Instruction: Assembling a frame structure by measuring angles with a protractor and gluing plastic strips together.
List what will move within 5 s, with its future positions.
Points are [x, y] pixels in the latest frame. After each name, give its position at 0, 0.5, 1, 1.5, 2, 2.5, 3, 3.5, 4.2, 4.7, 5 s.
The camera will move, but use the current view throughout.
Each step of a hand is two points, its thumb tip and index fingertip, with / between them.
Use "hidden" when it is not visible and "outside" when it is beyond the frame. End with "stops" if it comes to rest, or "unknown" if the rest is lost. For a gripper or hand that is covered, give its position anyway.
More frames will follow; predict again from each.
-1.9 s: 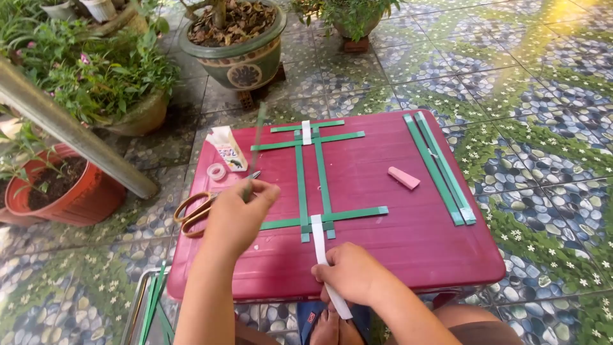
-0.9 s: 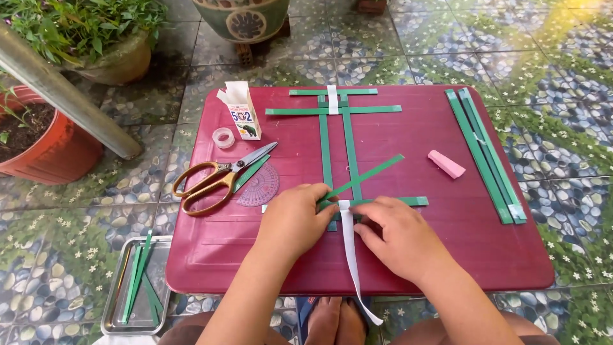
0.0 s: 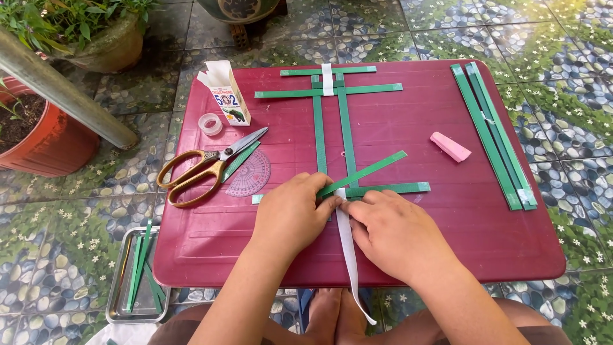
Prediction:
short green plastic strip: [358, 176] [356, 176] [372, 181] [376, 180] [374, 183] [361, 177] [368, 188] [460, 204] [374, 228] [352, 229] [355, 230]
left hand: [336, 199]/[325, 196] [334, 204]/[330, 192] [343, 198]/[345, 188] [344, 200]/[346, 189] [342, 199]/[344, 180] [311, 175]/[307, 169] [320, 190]/[315, 184] [316, 190]/[315, 193] [313, 200]/[311, 196] [306, 202]/[306, 191] [309, 196]/[310, 181]
right hand: [353, 222]/[343, 206] [357, 230]/[347, 218] [363, 242]/[353, 227] [380, 202]/[375, 205] [402, 171]/[394, 171] [411, 172]/[408, 177] [422, 183]/[416, 183] [526, 184]/[519, 190] [424, 214]/[422, 224] [407, 208]/[409, 210] [404, 192]/[406, 183]

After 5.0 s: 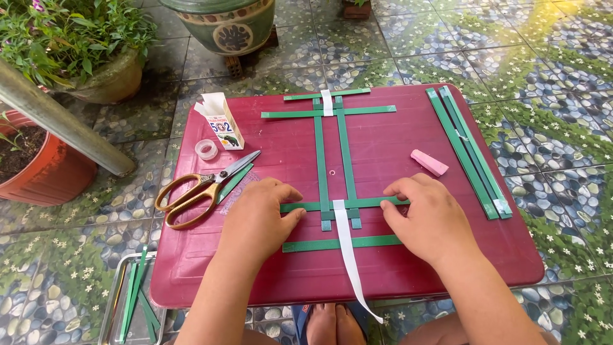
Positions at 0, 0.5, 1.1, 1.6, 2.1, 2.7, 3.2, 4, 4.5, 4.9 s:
left hand: [299, 213]/[299, 199] [306, 215]/[304, 203] [299, 250]/[300, 243] [295, 250]/[298, 248] [292, 245]/[295, 243] [294, 245]/[296, 243] [276, 251]/[281, 236] [280, 249]/[284, 240] [273, 227]/[271, 230] [261, 209]/[240, 202]
right hand: [387, 205]/[389, 197] [375, 208]/[375, 195] [390, 247]/[388, 236] [384, 243]/[383, 243] [388, 240]/[385, 238] [391, 239]/[389, 239] [405, 241]/[401, 233] [404, 244]/[401, 236] [405, 238]/[403, 234] [404, 235]/[401, 233]

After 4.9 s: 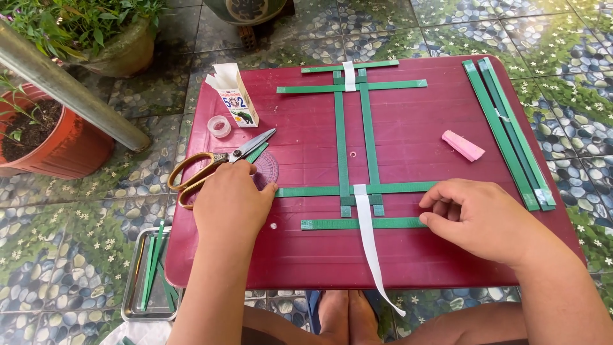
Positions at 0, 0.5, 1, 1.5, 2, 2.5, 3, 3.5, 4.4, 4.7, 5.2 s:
short green plastic strip: [364, 223] [365, 224] [361, 223] [360, 222] [361, 223] [379, 219] stops
clear plastic protractor: [263, 169] [267, 170] [269, 153] [300, 166] [291, 168] [298, 165] [406, 185] [410, 209] [402, 224] [410, 206] [422, 183]
left hand: [273, 185]/[252, 178] [275, 186]/[253, 168] [270, 166]/[262, 168] [301, 175]/[322, 164] [297, 176]/[311, 168] [301, 171]/[311, 170] [387, 205]/[378, 175] [373, 247]/[372, 199] [378, 238]/[369, 198] stops
right hand: [426, 218]/[423, 215] [424, 224]/[421, 215] [420, 221]/[416, 217] [419, 228]/[416, 218] [423, 225]/[422, 222] [428, 211]/[424, 211] [396, 199]/[395, 197] [425, 214]/[422, 220] [412, 225]/[390, 219] [421, 205]/[434, 218] [428, 188]/[417, 173]

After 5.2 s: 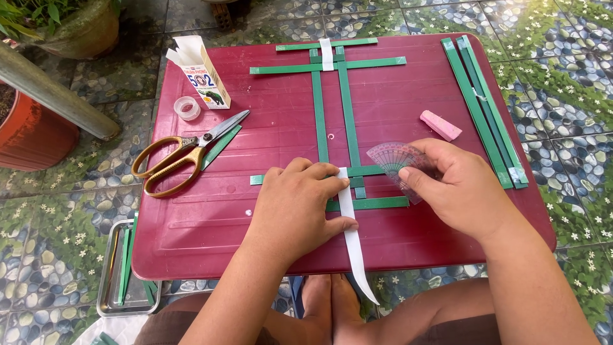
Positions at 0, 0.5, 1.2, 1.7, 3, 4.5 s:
clear plastic protractor: [398, 165] [395, 169] [379, 179] [376, 181] [369, 184] [368, 184]
right hand: [405, 170]/[394, 156] [404, 172]/[394, 161] [388, 173]/[386, 163] [382, 176]/[383, 172] [378, 179]/[381, 175] [378, 179]/[382, 175]

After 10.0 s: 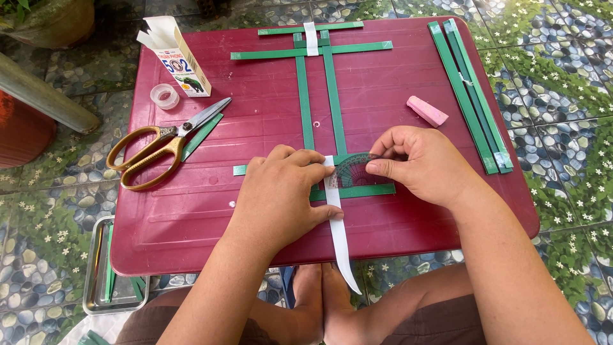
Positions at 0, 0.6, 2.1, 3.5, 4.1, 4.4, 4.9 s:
clear plastic protractor: [357, 172] [358, 172] [357, 172] [343, 185] [338, 192] [338, 192] [291, 179]
left hand: [340, 215]/[331, 169] [340, 215]/[331, 169] [340, 213]/[331, 169] [340, 216]/[329, 174] [294, 203]/[322, 168] [321, 191]/[330, 165] [277, 176]/[279, 170]
right hand: [367, 167]/[373, 162] [368, 167]/[372, 163] [369, 165]/[371, 161] [355, 157]/[364, 182] [351, 163]/[361, 190] [349, 165]/[359, 190] [342, 214]/[345, 201]

